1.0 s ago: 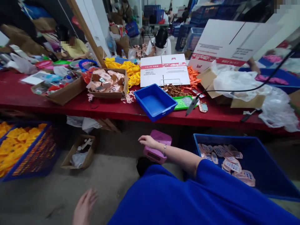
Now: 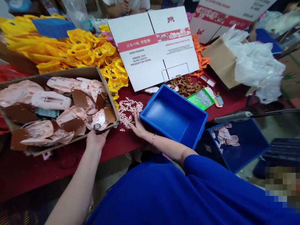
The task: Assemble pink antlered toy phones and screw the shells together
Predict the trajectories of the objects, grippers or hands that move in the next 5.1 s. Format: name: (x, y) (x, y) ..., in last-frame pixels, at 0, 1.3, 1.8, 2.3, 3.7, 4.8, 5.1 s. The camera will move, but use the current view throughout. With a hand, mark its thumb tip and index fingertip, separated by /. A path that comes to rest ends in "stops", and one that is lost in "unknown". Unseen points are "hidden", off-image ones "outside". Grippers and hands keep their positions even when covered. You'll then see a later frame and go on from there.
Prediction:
cardboard box of pink toy phone shells: (57, 111) (67, 98) (65, 101) (65, 101) (63, 103) (66, 100) (55, 104)
pile of small pink buttons: (128, 111) (119, 117) (123, 121) (123, 122) (119, 132) stops
left hand: (97, 127)/(98, 119) (64, 122)/(79, 115) (67, 119)/(82, 112) (71, 119)/(84, 112) (97, 118)/(102, 116) (87, 120)/(93, 114) (96, 120)/(100, 115)
right hand: (127, 124)/(131, 112) (123, 106)/(121, 100) (106, 122)/(104, 118) (108, 125)/(108, 116) (117, 126)/(114, 122) (109, 125)/(106, 122) (113, 132)/(109, 128)

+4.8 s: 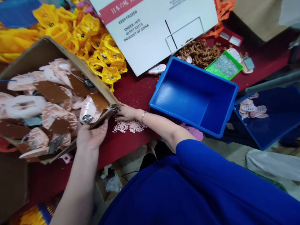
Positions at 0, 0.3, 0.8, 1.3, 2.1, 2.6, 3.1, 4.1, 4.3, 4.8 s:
cardboard box of pink toy phone shells: (52, 101) (56, 107) (63, 102) stops
pile of small pink buttons: (129, 126) (131, 127) (131, 121) (129, 120) (133, 119) (132, 116) (128, 117) (128, 126) (133, 124) (133, 127)
left hand: (91, 119)/(97, 111) (102, 117)/(104, 111) (119, 125)/(112, 122) (128, 119)/(124, 113) (123, 112)/(125, 110) (121, 109)/(124, 108) (117, 114)/(123, 112) (119, 125)/(120, 121) (121, 124)/(122, 120) (120, 121)/(122, 115)
right hand: (117, 120)/(113, 117) (124, 127)/(119, 123) (141, 132)/(138, 114) (130, 132)/(125, 113) (129, 120)/(125, 115) (127, 111)/(125, 110) (122, 118)/(122, 118) (123, 121)/(121, 120) (126, 109)/(124, 108) (126, 120)/(122, 118)

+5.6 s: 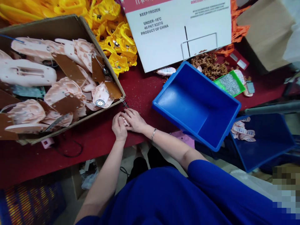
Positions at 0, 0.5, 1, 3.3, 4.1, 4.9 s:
pile of small pink buttons: (124, 121) (126, 115) (124, 114) hidden (167, 103) (167, 103)
left hand: (119, 117)/(121, 113) (111, 114)/(122, 109) (112, 110)/(118, 111) unknown
right hand: (122, 127)/(120, 114) (121, 117)/(122, 112) (117, 115)/(117, 112) unknown

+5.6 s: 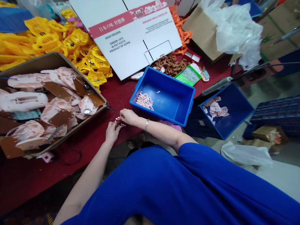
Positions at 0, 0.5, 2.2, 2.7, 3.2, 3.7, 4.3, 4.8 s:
blue plastic tray: (163, 96) (163, 96) (163, 109) (165, 135) (161, 151) (168, 156) (167, 161) (168, 156)
pile of small pink buttons: (144, 101) (144, 101) (138, 115) (139, 134) (139, 144) (147, 147) (144, 150) (143, 147)
right hand: (121, 116)/(121, 117) (157, 98)/(157, 92) (185, 121)/(188, 116) (188, 156)/(193, 152) (187, 180)/(190, 175) (190, 184)/(194, 179) (187, 181)/(190, 178) (184, 176)/(187, 177)

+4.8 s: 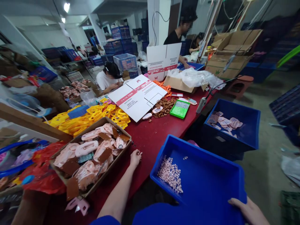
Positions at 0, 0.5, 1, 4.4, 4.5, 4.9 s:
blue plastic tray: (199, 178) (199, 184) (234, 199) outside outside (288, 36)
pile of small pink buttons: (170, 174) (172, 178) (203, 186) (293, 52) (293, 51) (281, 40)
left hand: (143, 150)/(142, 150) (175, 161)/(171, 158) (193, 167)/(187, 156) (255, 72)/(252, 73) (253, 71)/(251, 72) (240, 64)/(237, 64)
right hand: (227, 195)/(232, 197) (231, 195)/(232, 193) outside outside outside (299, 30)/outside

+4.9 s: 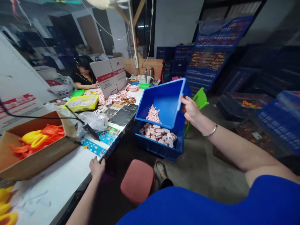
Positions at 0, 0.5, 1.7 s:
blue plastic tray: (162, 104) (146, 78) (132, 75)
pile of small pink buttons: (153, 114) (143, 87) (132, 90)
left hand: (103, 157)/(98, 155) (110, 135)/(101, 141) unknown
right hand: (176, 95)/(184, 102) (146, 75)/(151, 76) (129, 81)/(129, 82)

